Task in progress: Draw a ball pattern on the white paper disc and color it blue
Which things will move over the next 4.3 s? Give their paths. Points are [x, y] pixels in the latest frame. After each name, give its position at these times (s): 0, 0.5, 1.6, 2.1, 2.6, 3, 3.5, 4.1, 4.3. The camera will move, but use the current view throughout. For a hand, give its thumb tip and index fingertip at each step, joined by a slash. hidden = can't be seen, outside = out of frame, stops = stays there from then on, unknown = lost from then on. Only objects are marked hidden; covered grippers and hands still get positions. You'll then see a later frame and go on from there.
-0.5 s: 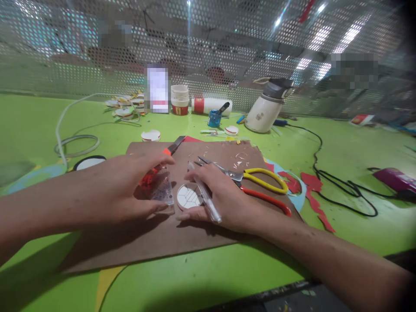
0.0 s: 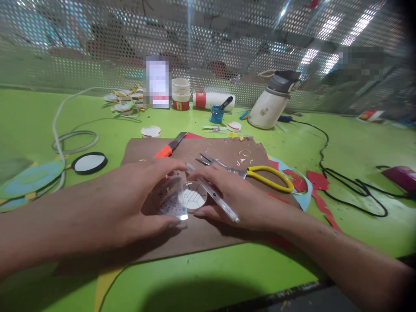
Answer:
clear plastic pen: [214, 194] [210, 190] [245, 156] [232, 169] [230, 173] [229, 174] [230, 177] stops
clear plastic ruler: [174, 205] [177, 203] [181, 210] stops
left hand: [176, 213]/[184, 178] [181, 216]/[190, 175] [181, 223]/[186, 192] unknown
right hand: [189, 210]/[177, 183] [182, 212]/[181, 182] [208, 154]/[211, 177] [197, 177]/[206, 186] [196, 178]/[202, 188] [197, 178]/[202, 190] [195, 181]/[197, 193] stops

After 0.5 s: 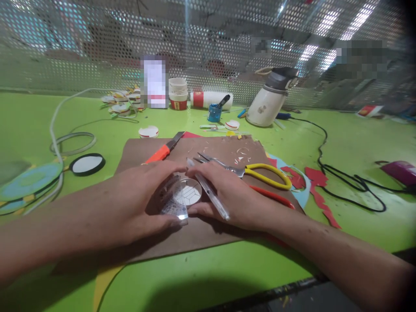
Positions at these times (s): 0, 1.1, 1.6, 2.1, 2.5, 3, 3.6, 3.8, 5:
clear plastic pen: [209, 189] [242, 154] [229, 168] [227, 171] [226, 172] [227, 175] [228, 176] [228, 177] [230, 179]
clear plastic ruler: [176, 203] [180, 209] [180, 209] [181, 210] [181, 210] [181, 210] [182, 209] [182, 209] hidden
left hand: [179, 215]/[188, 175] [180, 222]/[185, 191] unknown
right hand: [181, 211]/[180, 181] [204, 153]/[208, 176] [194, 176]/[203, 184] [193, 177]/[200, 187] [195, 177]/[199, 189] [192, 180]/[194, 192] [192, 182]/[194, 194] [191, 182]/[192, 194] [191, 189]/[198, 200]

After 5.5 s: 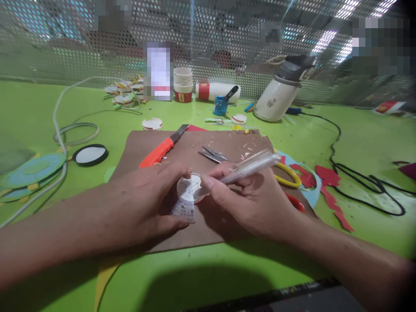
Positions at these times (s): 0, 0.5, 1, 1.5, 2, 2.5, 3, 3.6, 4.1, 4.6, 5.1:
clear plastic pen: [238, 174] [250, 158] [247, 159] [249, 155] [244, 158] [243, 161] [241, 162] [236, 163] stops
right hand: [197, 185]/[209, 199] [213, 158]/[222, 183] [212, 160]/[214, 167] [211, 158]/[220, 175] [206, 162]/[217, 174] [205, 167]/[214, 180] [206, 165]/[214, 180] [202, 169]/[212, 181] stops

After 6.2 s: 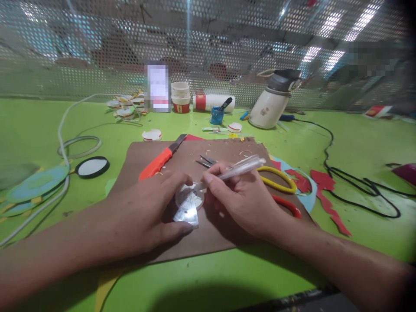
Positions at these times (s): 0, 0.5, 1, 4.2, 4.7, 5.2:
clear plastic pen: [229, 174] [232, 172] [229, 175] [236, 175] [241, 174] [235, 179]
clear plastic ruler: [187, 210] [187, 209] [186, 209] [171, 198] [176, 212] [178, 213]
left hand: [188, 221]/[191, 198] [192, 221]/[189, 201] [190, 223]/[187, 203] [176, 215]/[179, 172] [180, 220]/[184, 191] [181, 223]/[190, 193]
right hand: [199, 178]/[208, 192] [202, 175]/[216, 192] [200, 180]/[209, 192] [204, 169]/[202, 169] [200, 171]/[200, 185] [200, 183]/[204, 191]

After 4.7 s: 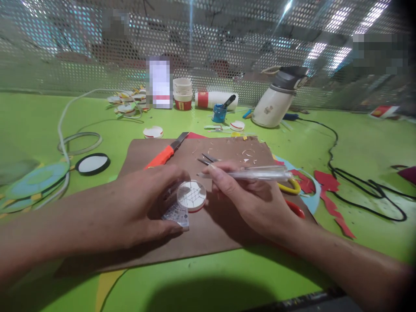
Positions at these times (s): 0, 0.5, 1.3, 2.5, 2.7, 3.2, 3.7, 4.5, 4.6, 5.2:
clear plastic pen: [246, 174] [239, 179] [235, 180] [234, 180] [234, 180] [234, 178] [233, 178] [232, 180] [232, 180] [233, 184]
left hand: [181, 219]/[185, 190] [182, 222]/[191, 191] [183, 221]/[183, 194] [181, 222]/[181, 198] [182, 219]/[183, 196] [180, 223]/[189, 194] [180, 222]/[189, 196] stops
right hand: [203, 170]/[203, 184] [202, 182]/[206, 191] [201, 183]/[206, 194] [200, 180]/[204, 191] [202, 180]/[205, 192] [200, 181]/[205, 189] [200, 180]/[206, 190] [200, 182]/[206, 192] [199, 183]/[205, 192] [196, 186]/[201, 196]

